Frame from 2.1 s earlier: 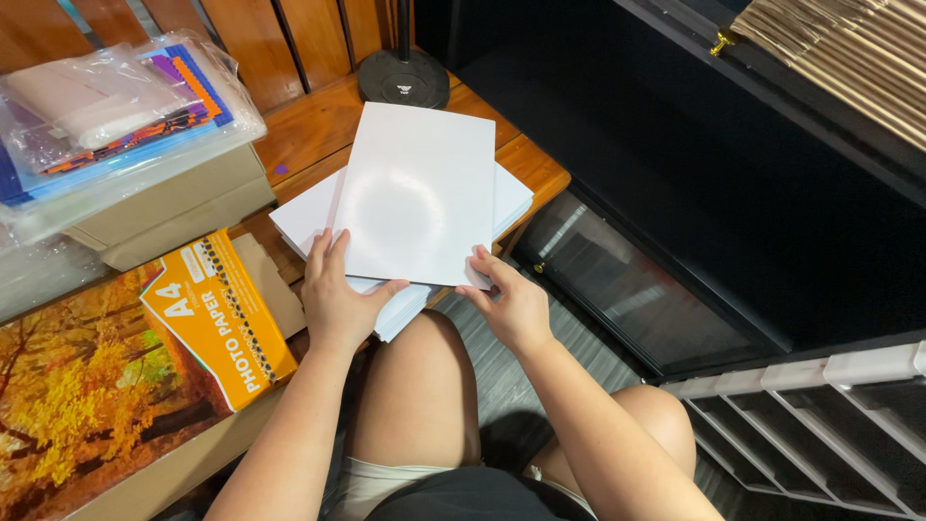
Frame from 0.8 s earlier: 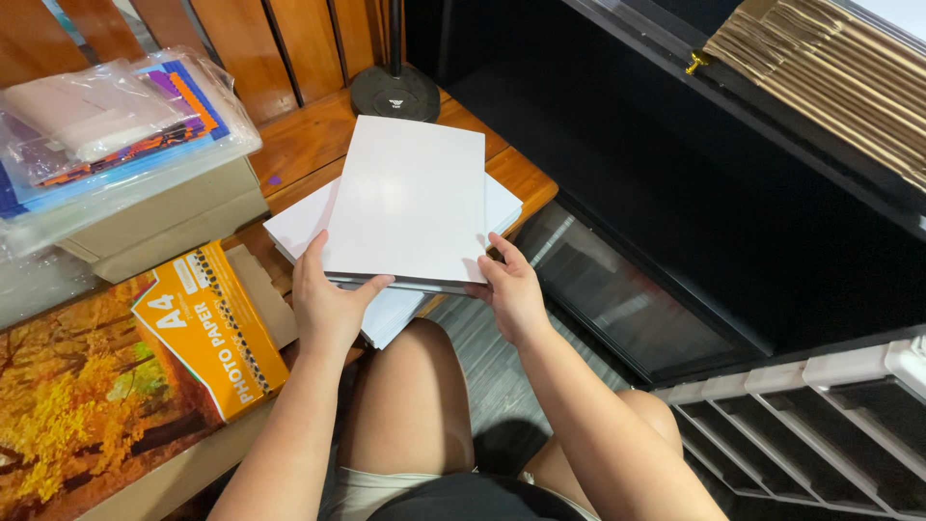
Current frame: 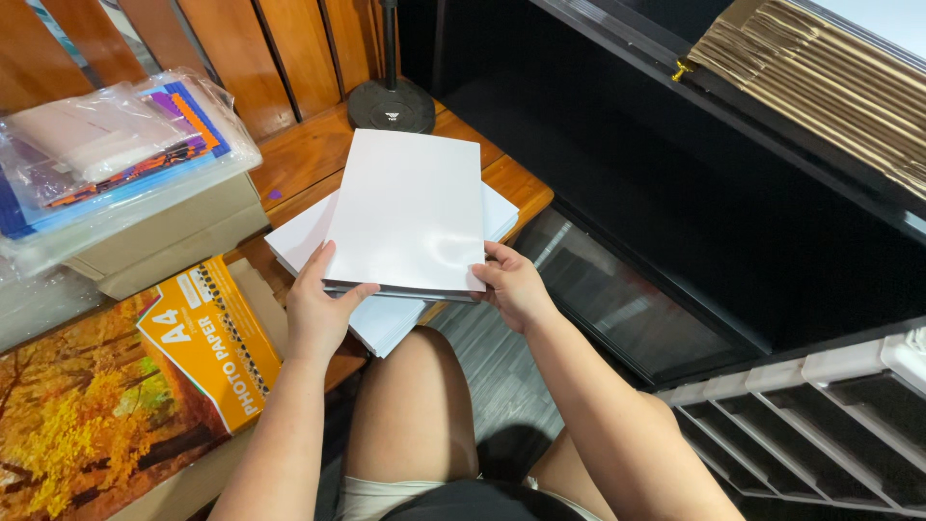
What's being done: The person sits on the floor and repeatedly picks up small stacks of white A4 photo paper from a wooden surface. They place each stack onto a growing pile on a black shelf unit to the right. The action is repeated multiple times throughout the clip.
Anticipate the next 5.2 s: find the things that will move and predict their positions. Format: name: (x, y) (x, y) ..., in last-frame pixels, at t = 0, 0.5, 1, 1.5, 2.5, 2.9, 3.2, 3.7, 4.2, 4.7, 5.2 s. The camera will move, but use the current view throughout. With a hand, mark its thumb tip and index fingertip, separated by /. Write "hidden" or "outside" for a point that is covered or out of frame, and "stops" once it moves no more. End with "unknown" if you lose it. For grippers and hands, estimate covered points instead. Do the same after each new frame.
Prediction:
thin stack of white photo paper: (409, 208) (423, 174) outside outside outside outside outside outside outside outside outside
left hand: (377, 284)/(327, 246) (383, 260)/(330, 215) (505, 113)/(463, 59) outside (846, 9)/outside (844, 10)/outside (844, 11)/outside (846, 13)/outside (846, 13)/outside (827, 15)/outside (558, 254)/(556, 230)
right hand: (469, 265)/(472, 243) (500, 237)/(504, 210) (692, 96)/(699, 62) outside outside outside outside outside outside outside (715, 190)/(725, 184)

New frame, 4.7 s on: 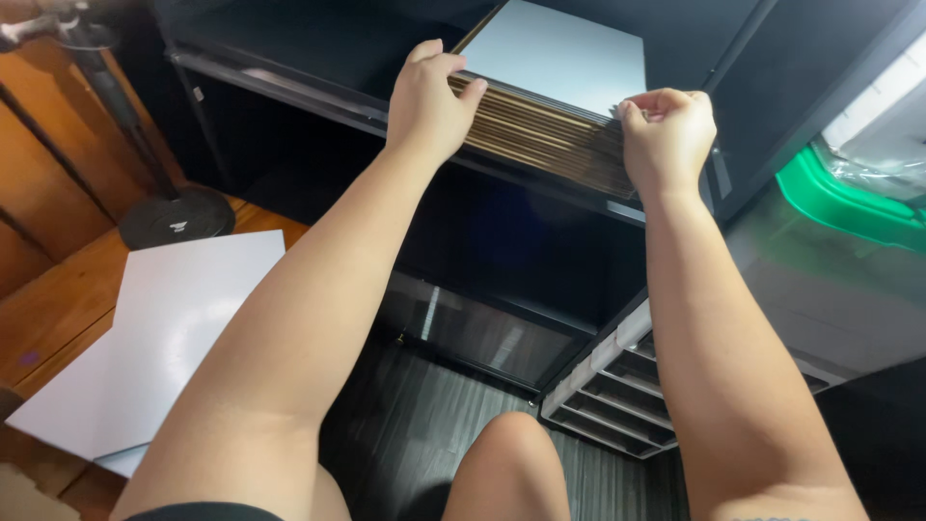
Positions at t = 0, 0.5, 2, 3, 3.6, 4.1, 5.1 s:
thin stack of white photo paper: (181, 326) (181, 326) (152, 343) stops
left hand: (479, 81)/(462, 62) (347, 326)/(339, 304) (187, 434)/(86, 415) (188, 432)/(88, 430) stops
right hand: (625, 102)/(626, 108) (461, 229)/(464, 224) (260, 413)/(269, 358) stops

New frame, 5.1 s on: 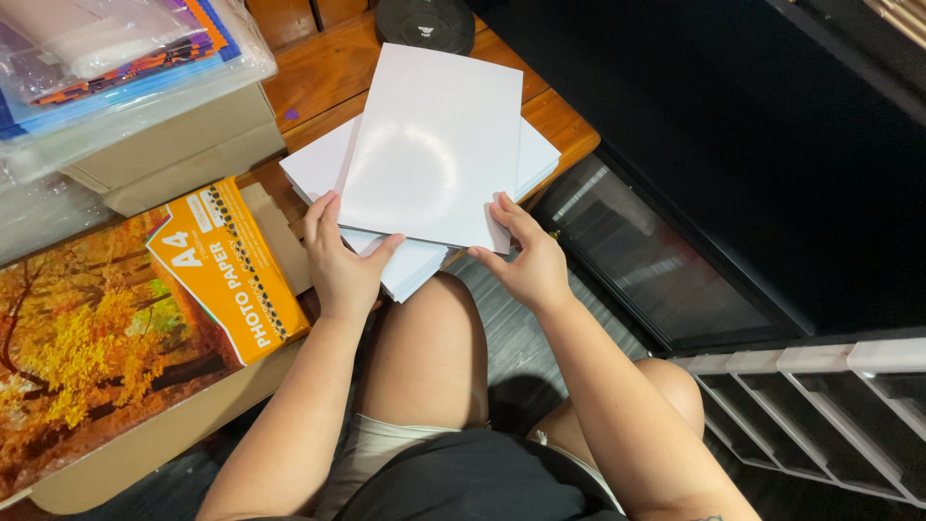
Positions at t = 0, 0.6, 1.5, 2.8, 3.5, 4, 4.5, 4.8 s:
thin stack of white photo paper: (435, 146) (435, 145) (436, 144) (438, 144) (440, 146) (446, 145) (452, 143) (456, 140)
left hand: (400, 237)/(338, 199) (400, 240)/(340, 200) (401, 231)/(338, 195) (407, 242)/(351, 193) (406, 240)/(348, 193) (404, 241)/(351, 194) (399, 242)/(363, 205) (403, 231)/(379, 209)
right hand: (468, 250)/(492, 205) (470, 246)/(491, 207) (472, 241)/(492, 213) (487, 229)/(516, 201) (503, 226)/(522, 202) (520, 215)/(532, 192) (539, 206)/(545, 190) (537, 204)/(540, 196)

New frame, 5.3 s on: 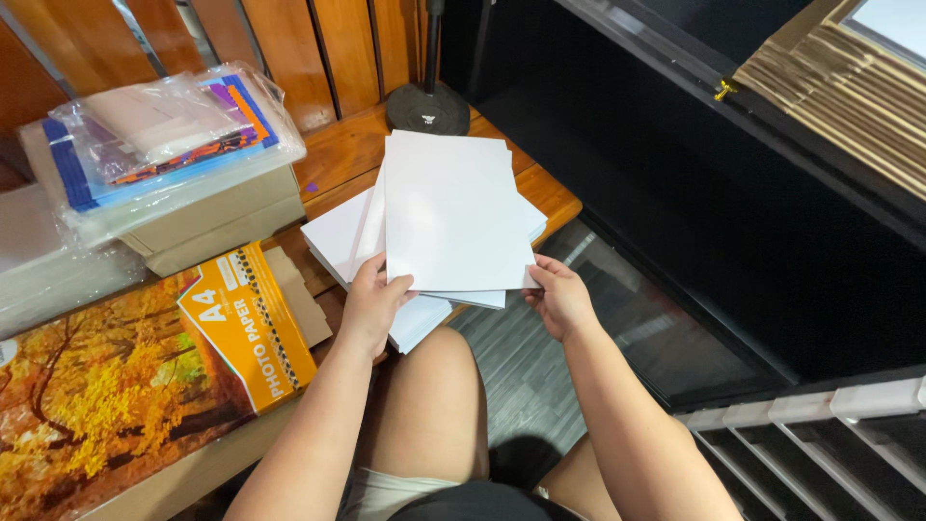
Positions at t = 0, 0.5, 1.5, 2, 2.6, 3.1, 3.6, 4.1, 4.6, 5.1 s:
thin stack of white photo paper: (454, 211) (453, 210) (455, 210) (497, 171) (735, 16) outside outside outside outside outside
left hand: (413, 277)/(386, 254) (418, 284)/(384, 244) (416, 284)/(384, 239) (449, 262)/(405, 201) (643, 122)/(594, 32) (869, 18)/outside outside (912, 39)/outside (904, 47)/outside (904, 44)/(885, 1)
right hand: (529, 265)/(526, 257) (525, 268)/(523, 257) (529, 266)/(528, 247) (590, 243)/(588, 218) (880, 131)/(887, 99) outside outside outside outside outside

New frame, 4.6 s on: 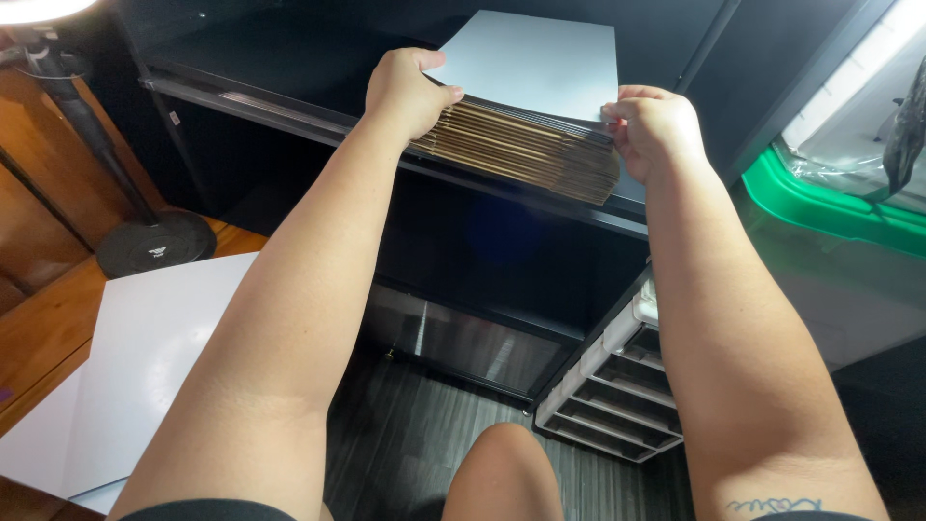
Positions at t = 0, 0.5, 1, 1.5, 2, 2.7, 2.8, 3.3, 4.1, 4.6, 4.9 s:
thin stack of white photo paper: (531, 65) (534, 68) (534, 70) (533, 70) (533, 70) (510, 77) (510, 77) (510, 77) hidden hidden hidden
thin stack of white photo paper: (150, 359) (150, 359) (150, 359) (150, 359) (150, 359) (150, 359) (150, 359) (150, 374) (114, 380) (124, 379) (123, 377)
left hand: (460, 93)/(437, 56) (459, 92)/(438, 64) (460, 92)/(437, 66) (459, 91)/(438, 71) (459, 93)/(440, 72) (438, 195)/(425, 166) (400, 265)/(389, 233) (174, 449)/(110, 428) (181, 464)/(61, 464) stops
right hand: (605, 111)/(611, 95) (604, 112)/(615, 96) (601, 113)/(615, 101) (601, 113)/(614, 106) (602, 117)/(613, 107) (629, 123)/(629, 110) (583, 153)/(582, 140) (334, 307)/(325, 299) (241, 440)/(239, 392) (240, 437)/(244, 388) (239, 435)/(246, 389)

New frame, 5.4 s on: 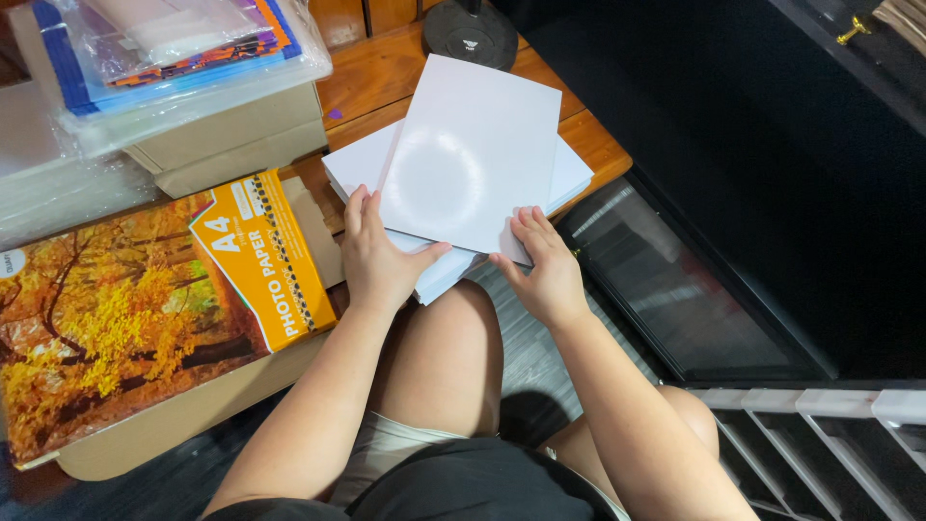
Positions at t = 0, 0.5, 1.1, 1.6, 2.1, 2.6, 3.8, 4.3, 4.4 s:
thin stack of white photo paper: (472, 156) (474, 154) (476, 154) (481, 149) (477, 154) (474, 154) (476, 152) (501, 143) (521, 135)
left hand: (445, 251)/(376, 195) (446, 253)/(377, 196) (442, 246)/(377, 193) (449, 226)/(376, 176) (429, 205)/(374, 176) (416, 210)/(374, 180) (412, 213)/(386, 172) (438, 224)/(398, 161) (453, 220)/(410, 151)
right hand: (490, 257)/(513, 223) (491, 254)/(513, 225) (496, 252)/(516, 229) (509, 238)/(546, 214) (537, 231)/(555, 213) (533, 232)/(548, 214) (534, 228)/(535, 211) (568, 226)/(577, 196) (595, 221)/(604, 188)

